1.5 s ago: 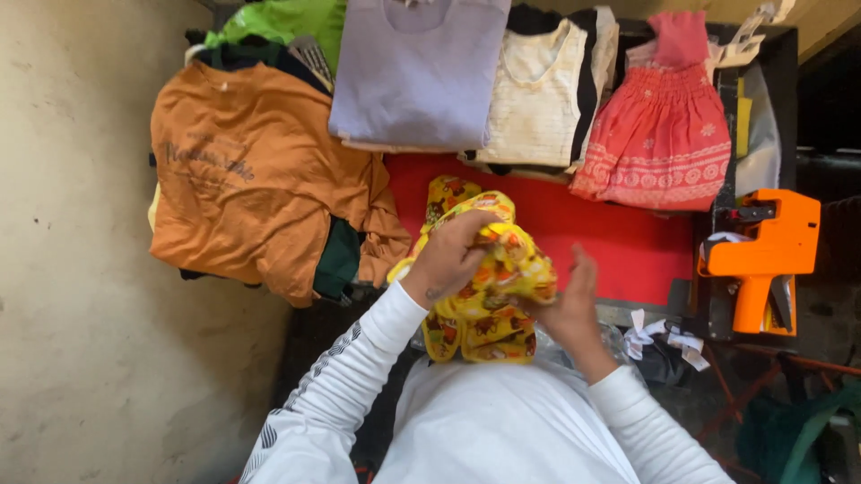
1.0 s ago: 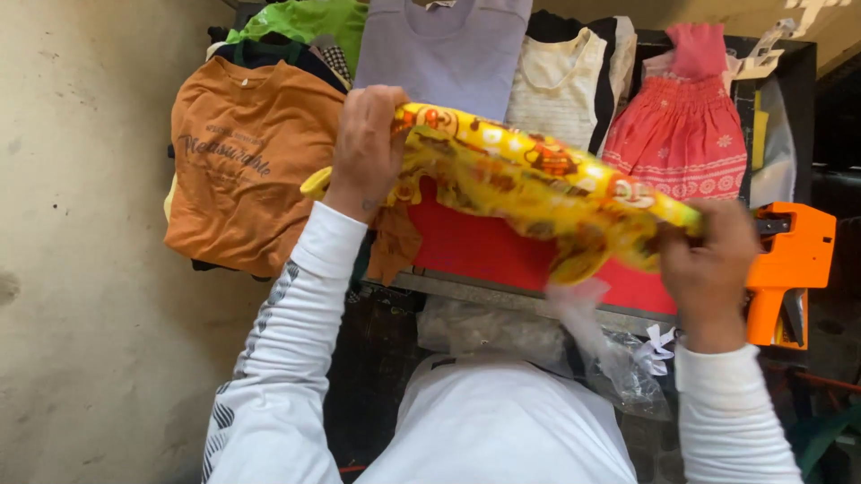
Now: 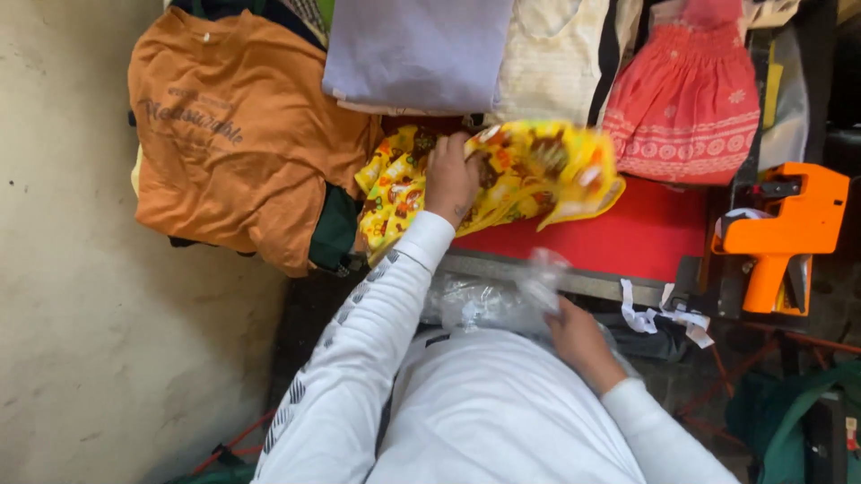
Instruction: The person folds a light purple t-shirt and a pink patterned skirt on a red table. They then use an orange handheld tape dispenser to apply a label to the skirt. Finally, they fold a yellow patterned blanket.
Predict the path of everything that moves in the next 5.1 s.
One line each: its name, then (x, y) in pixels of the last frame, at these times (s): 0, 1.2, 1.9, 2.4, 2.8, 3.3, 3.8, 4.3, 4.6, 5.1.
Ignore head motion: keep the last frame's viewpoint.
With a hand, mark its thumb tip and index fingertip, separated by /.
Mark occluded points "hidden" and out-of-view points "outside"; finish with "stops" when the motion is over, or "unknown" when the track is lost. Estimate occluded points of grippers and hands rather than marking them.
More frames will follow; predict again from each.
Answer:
yellow cartoon-patterned blanket: (487, 181) (483, 200) stops
clear plastic bag: (495, 301) (480, 304) (476, 304) (481, 303) (510, 309) (511, 309) (505, 306) (491, 305) stops
white label backing strips: (665, 317) (665, 317) (665, 317) (665, 317) (660, 308) (675, 319) (669, 321) (678, 324) (699, 325) (699, 325)
left hand: (480, 157)/(468, 142) (462, 307)/(468, 287) (460, 297)/(467, 285) (469, 311)/(464, 296) (468, 311)/(465, 295) (469, 312)/(466, 296) (462, 321)/(463, 290) (439, 263)/(408, 206) (427, 254)/(406, 208) (412, 249)/(408, 214)
right hand: (546, 316)/(548, 300) (508, 301)/(521, 313) (497, 322)/(498, 301) (508, 320)/(497, 294) (632, 318)/(652, 310) (666, 329)/(671, 329) (666, 329)/(672, 326) (638, 334)/(641, 331) (602, 286)/(612, 272) (581, 207)/(594, 194)

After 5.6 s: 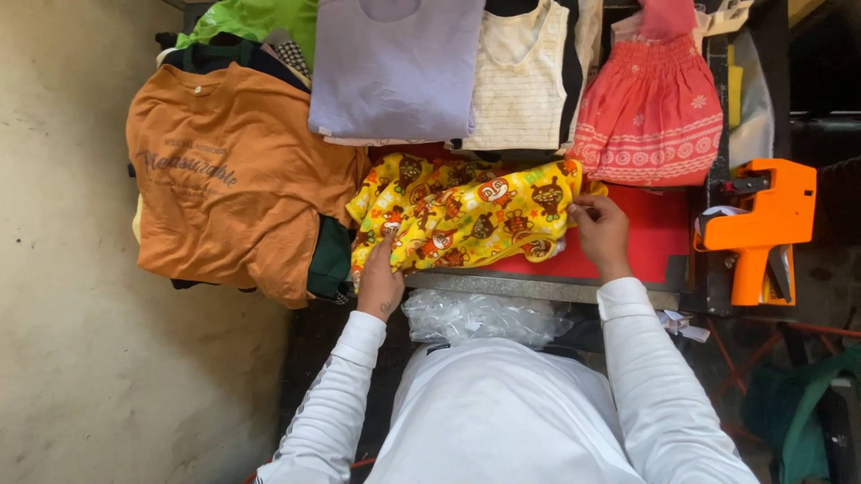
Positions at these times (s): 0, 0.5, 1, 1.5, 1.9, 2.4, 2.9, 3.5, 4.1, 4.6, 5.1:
yellow cartoon-patterned blanket: (465, 215) (475, 222) (472, 216) (474, 219) (474, 219) (473, 217) (490, 193) (482, 250) (485, 250) (477, 250) (474, 252)
white label backing strips: (681, 327) (681, 327) (681, 327) (659, 319) (667, 323) (663, 319) (669, 321) (677, 325) stops
left hand: (397, 270)/(392, 232) (395, 268)/(386, 231) (486, 273)/(488, 253) (447, 269)/(447, 255) (440, 270)/(442, 257) (424, 257)/(423, 247) (354, 220)/(377, 182) (407, 322)/(419, 304) (432, 274)/(408, 238) stops
right hand: (573, 207)/(575, 199) (638, 248)/(639, 239) (582, 289)/(584, 283) (669, 327)/(667, 324) (669, 333)/(662, 324) (676, 319)/(681, 314) (629, 198)/(624, 181) (578, 318)/(585, 308) (593, 250)/(604, 250) (542, 239)/(567, 217) (600, 211)/(600, 209)

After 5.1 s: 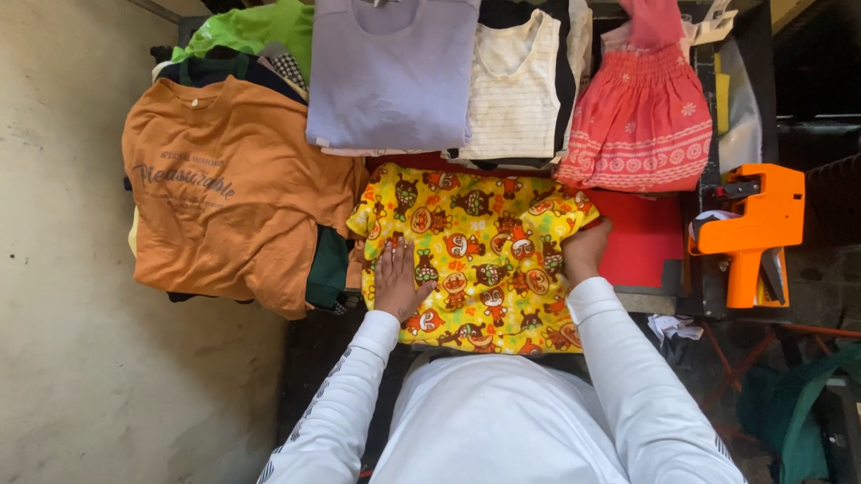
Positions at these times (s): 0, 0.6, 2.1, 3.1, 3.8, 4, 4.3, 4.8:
yellow cartoon-patterned blanket: (474, 258) (488, 259) (493, 260) (489, 260) (493, 259) stops
left hand: (435, 281)/(410, 243) (436, 279)/(411, 244) (428, 247)/(413, 219) (424, 259)/(414, 239) (460, 312)/(440, 274) (460, 348)/(443, 303) (442, 324)/(438, 314) (477, 336)/(479, 328)
right hand: (597, 215)/(597, 213) (621, 234)/(632, 234) (592, 279)/(618, 276) (614, 218)/(613, 213) (613, 290)/(622, 295) (571, 321)/(607, 317) (561, 339)/(596, 316) (577, 335)/(610, 326)

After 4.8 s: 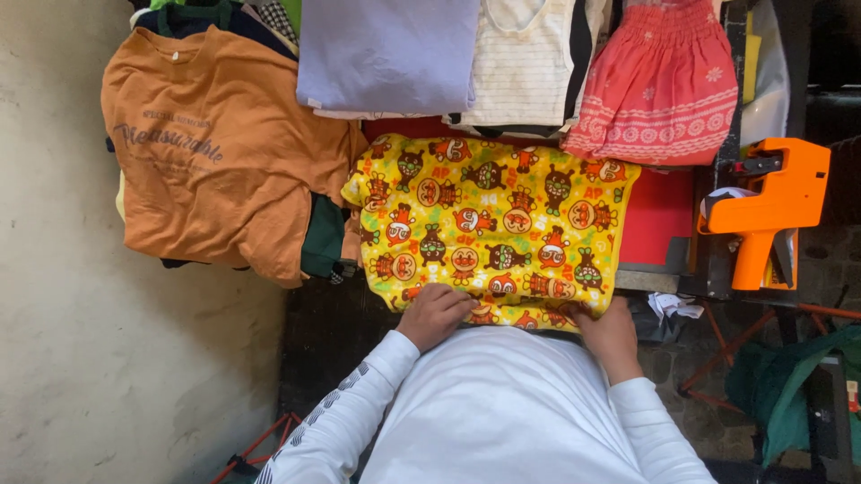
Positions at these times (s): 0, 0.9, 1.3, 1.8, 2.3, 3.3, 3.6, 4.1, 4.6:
yellow cartoon-patterned blanket: (491, 229) (489, 236) (490, 234) (491, 234) (493, 236) (497, 236) (504, 226) (517, 199) (493, 231)
left hand: (472, 311)/(474, 304) (492, 331)/(502, 316) (496, 325)/(499, 315) (496, 307)/(499, 303) (480, 314)/(495, 303) (370, 289)/(388, 279) (349, 245)/(349, 236) (302, 205)/(310, 195) (383, 258)/(380, 260)
right hand: (573, 313)/(606, 304) (564, 306)/(564, 309) (567, 306)/(584, 310) (579, 307)/(588, 317) (563, 339)/(566, 328) (650, 318)/(628, 296) (686, 257)/(684, 256) (779, 226)/(757, 222) (648, 274)/(637, 275)

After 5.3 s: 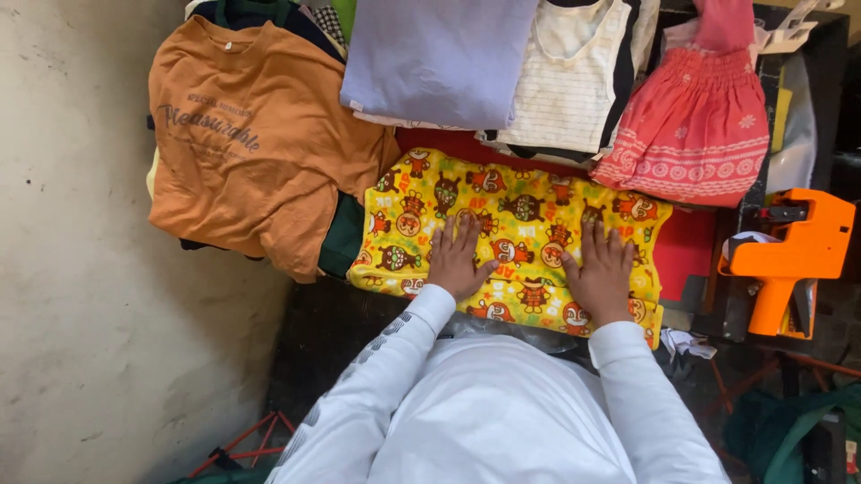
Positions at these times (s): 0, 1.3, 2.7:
yellow cartoon-patterned blanket: (514, 245) (519, 270) (524, 263)
left hand: (498, 260)/(477, 224) (439, 205)/(441, 205) (405, 192)/(420, 184)
right hand: (563, 251)/(587, 225) (634, 248)/(634, 233) (551, 257)/(585, 218)

